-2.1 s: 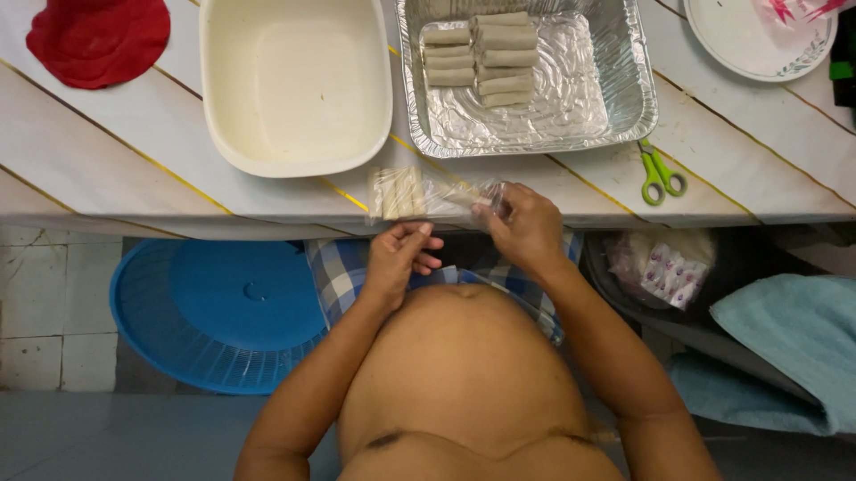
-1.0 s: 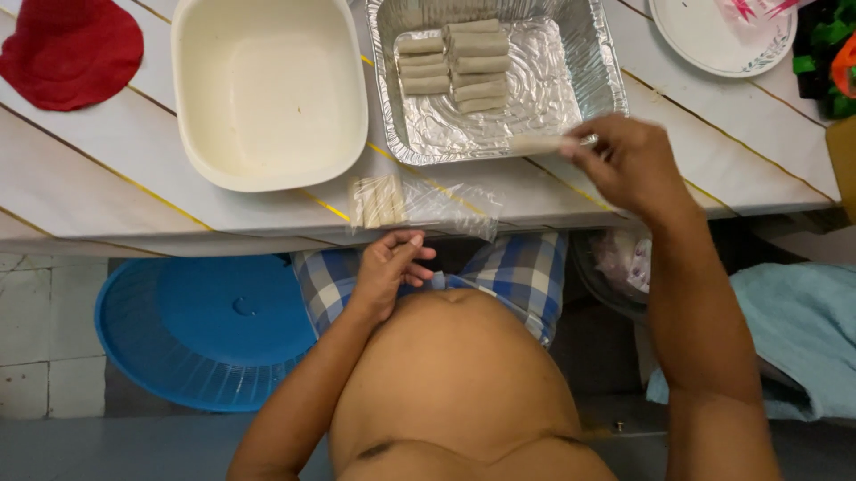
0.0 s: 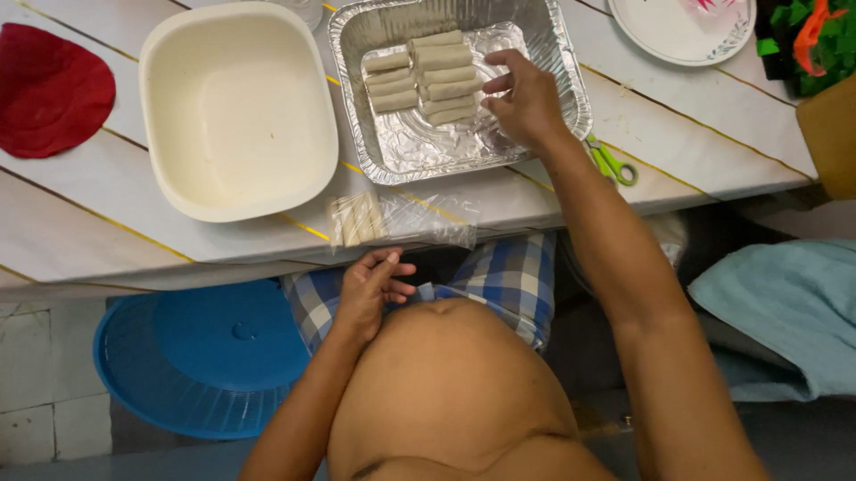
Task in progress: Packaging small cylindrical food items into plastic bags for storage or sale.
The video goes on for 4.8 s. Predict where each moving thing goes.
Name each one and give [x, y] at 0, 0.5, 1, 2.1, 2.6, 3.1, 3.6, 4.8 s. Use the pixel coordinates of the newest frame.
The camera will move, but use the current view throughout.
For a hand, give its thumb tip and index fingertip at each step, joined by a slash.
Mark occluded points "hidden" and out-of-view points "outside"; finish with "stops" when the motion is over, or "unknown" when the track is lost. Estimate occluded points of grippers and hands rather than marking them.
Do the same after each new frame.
pale spring roll: [387, 63] [387, 63] [387, 63] [387, 63] [387, 63] [387, 63] [381, 66] [507, 176]
left hand: [396, 255]/[400, 253] [394, 256]/[398, 253] [383, 257]/[388, 253] [381, 256]/[383, 253] [384, 252]/[389, 253] [375, 255]/[385, 255] [375, 252]/[382, 250] [422, 281]/[420, 280]
right hand: [486, 104]/[487, 61] [492, 101]/[487, 57] [488, 59]/[479, 24] [533, 50]/[529, 25] [487, 40]/[477, 20] [408, 48]/[400, 53] [400, 51]/[380, 57] [512, 183]/[508, 160]

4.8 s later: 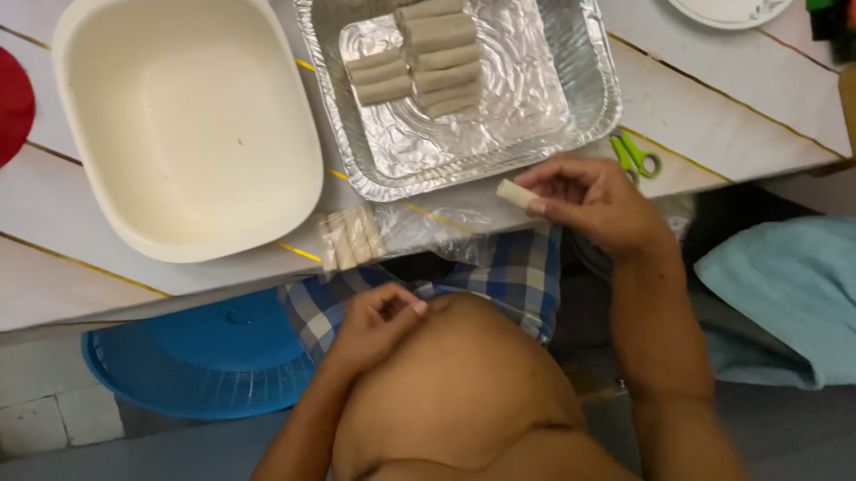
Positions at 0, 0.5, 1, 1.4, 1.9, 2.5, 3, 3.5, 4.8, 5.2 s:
pale spring roll: [519, 195] [522, 237] [482, 242] [452, 231] [437, 243] [414, 243] [422, 236] [412, 252] [405, 240] [413, 241]
left hand: [423, 305]/[421, 302] [498, 308]/[511, 267] [492, 309]/[488, 268] [490, 310]/[481, 274] [485, 317]/[474, 281] [495, 345]/[486, 309] [489, 344]/[482, 309] [438, 295]/[448, 284] [472, 308]/[447, 284] [478, 287]/[464, 278]
right hand: [525, 206]/[520, 176] [532, 250]/[535, 221] [495, 252]/[500, 232] [467, 238]/[475, 228] [460, 259]/[455, 235] [423, 270]/[429, 232] [441, 255]/[437, 236] [422, 248]/[424, 233] [437, 256]/[445, 236] [459, 246]/[461, 240]

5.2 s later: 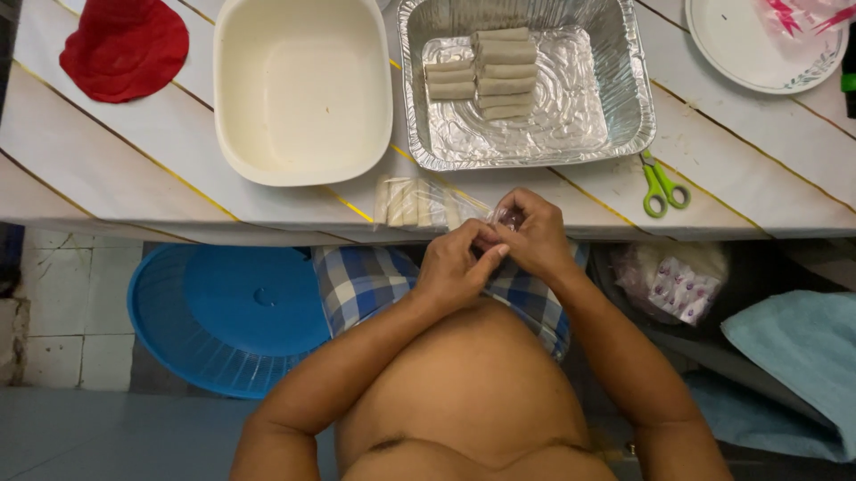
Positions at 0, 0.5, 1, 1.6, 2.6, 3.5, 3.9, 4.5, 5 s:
pale spring roll: [452, 211] [452, 216] [441, 207] [437, 212] [434, 209] [427, 198] stops
pale spring roll: [451, 91] [451, 91] [451, 91] [451, 91] [451, 91] [451, 91] [442, 90] [438, 94] [513, 168]
left hand: [505, 251]/[493, 242] [505, 259]/[497, 261] [511, 277]/[504, 279] [513, 281]/[507, 283] [497, 266]/[494, 264] [483, 252]/[482, 253] stops
right hand: [492, 222]/[495, 216] [468, 232]/[480, 201] [457, 225]/[469, 209] [454, 233]/[469, 213] [542, 193]/[525, 164] [461, 75]/[453, 58] [458, 85]/[455, 81] [443, 100]/[450, 84] [499, 170]/[505, 156]

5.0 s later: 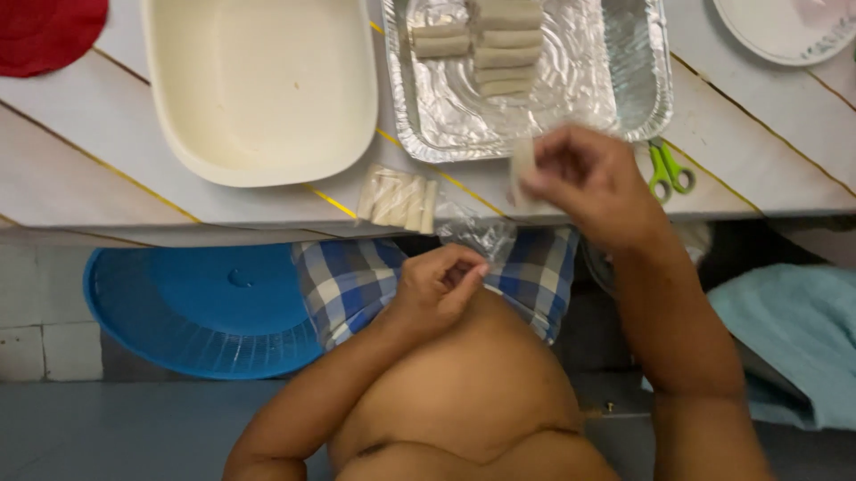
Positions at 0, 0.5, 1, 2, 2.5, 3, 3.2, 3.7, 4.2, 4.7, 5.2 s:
clear plastic bag of rolls: [428, 210] [437, 217] [431, 216] [439, 218] [436, 217] [437, 219] [438, 219] [440, 223] [434, 219] stops
pale spring roll: [523, 171] [512, 253] [479, 238] [481, 234] [462, 231] [464, 235] [461, 232] [456, 236] [457, 241] [453, 235] [454, 219]
left hand: [484, 269]/[484, 266] [487, 273]/[486, 268] [502, 278]/[501, 275] [518, 285]/[521, 282] [512, 279]/[512, 276] [522, 284]/[522, 284] [522, 286]/[522, 286] [522, 294]/[521, 290] [488, 284]/[488, 286] [476, 258]/[472, 252] [464, 250]/[457, 243]
right hand: [511, 181]/[518, 163] [520, 263]/[518, 237] [494, 249]/[484, 233] [502, 246]/[502, 201] [491, 241]/[486, 213] [491, 258]/[494, 212] [487, 256]/[496, 208] [473, 261]/[480, 217] [485, 236]/[496, 229] [490, 248]/[500, 242] [493, 238]/[492, 242]

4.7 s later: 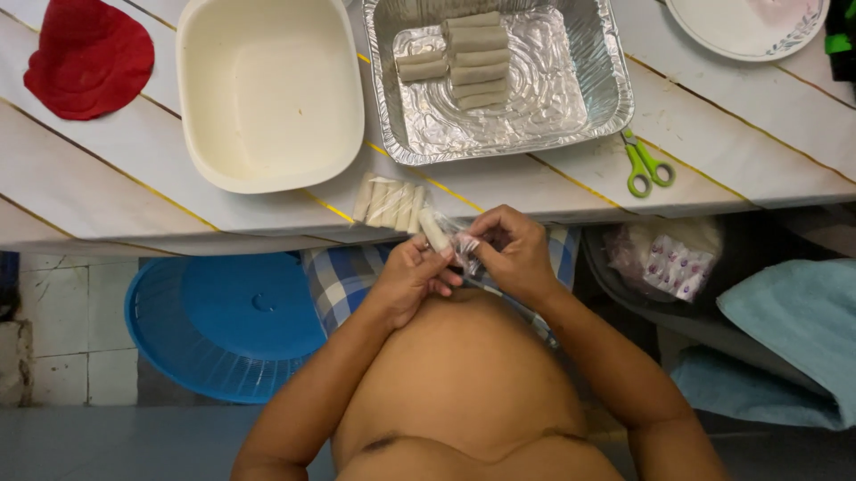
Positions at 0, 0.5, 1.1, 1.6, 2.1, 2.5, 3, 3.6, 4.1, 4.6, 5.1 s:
clear plastic bag of rolls: [413, 214] [413, 212] [411, 211] [410, 212] [403, 209] [404, 208] [426, 216] [422, 260] [422, 233] [422, 241] [393, 257]
pale spring roll: [416, 210] [413, 207] [414, 208] [412, 207] [408, 207] [408, 207] [423, 215] [414, 255] [418, 234] [420, 240] [391, 254]
pale spring roll: [435, 232] [436, 219] [435, 213] [426, 212] [421, 211] [421, 209] [437, 219] [418, 243] [431, 223] [431, 226] [398, 237]
left hand: [454, 249]/[452, 246] [445, 245]/[440, 240] [447, 248]/[441, 248] [450, 256]/[446, 259] [455, 270]/[454, 271] [458, 266]/[455, 268] [429, 236]/[440, 245] [374, 236]/[429, 219] [383, 256]/[400, 211] [355, 246]/[404, 203] [309, 276]/[401, 208]
right hand: [464, 238]/[472, 231] [466, 229]/[466, 232] [450, 241]/[460, 232] [438, 235]/[451, 231] [422, 229]/[450, 229] [422, 229]/[454, 228] [454, 215]/[460, 202] [424, 231]/[417, 213] [474, 186]/[466, 173] [468, 179]/[463, 161] [420, 189]/[411, 167]

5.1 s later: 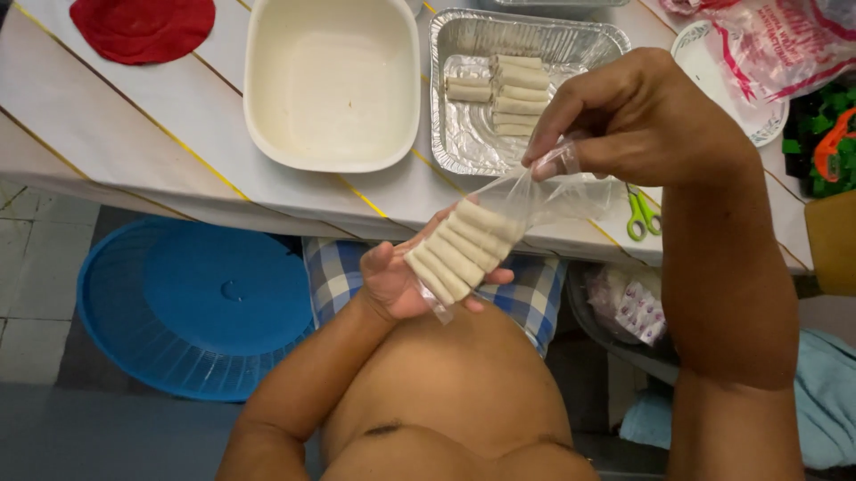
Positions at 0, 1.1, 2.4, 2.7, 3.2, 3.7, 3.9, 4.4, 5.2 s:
clear plastic bag of rolls: [479, 238] [450, 251] [464, 249] [476, 243] [483, 245] [486, 243] [491, 244] [500, 262] [452, 246]
pale spring roll: [477, 235] [466, 237] [477, 235] [486, 225] [493, 227] [489, 229] [496, 225] [500, 247] [450, 229]
pale spring roll: [488, 220] [480, 223] [490, 224] [494, 213] [500, 216] [493, 216] [500, 214] [501, 232] [443, 214]
left hand: [386, 246]/[470, 201] [394, 236]/[462, 219] [459, 243]/[449, 233] [454, 239]/[453, 232] [475, 257]/[463, 227] [486, 257]/[464, 224] [496, 263]/[468, 225] [483, 289]/[480, 266] [461, 221]/[465, 223]
right hand: [541, 176]/[534, 157] [499, 239]/[483, 214] [492, 259]/[475, 263] [487, 255]/[473, 249] [492, 253]/[482, 246] [480, 267]/[470, 245] [481, 274]/[472, 248] [502, 283]/[478, 261] [455, 265]/[432, 260]

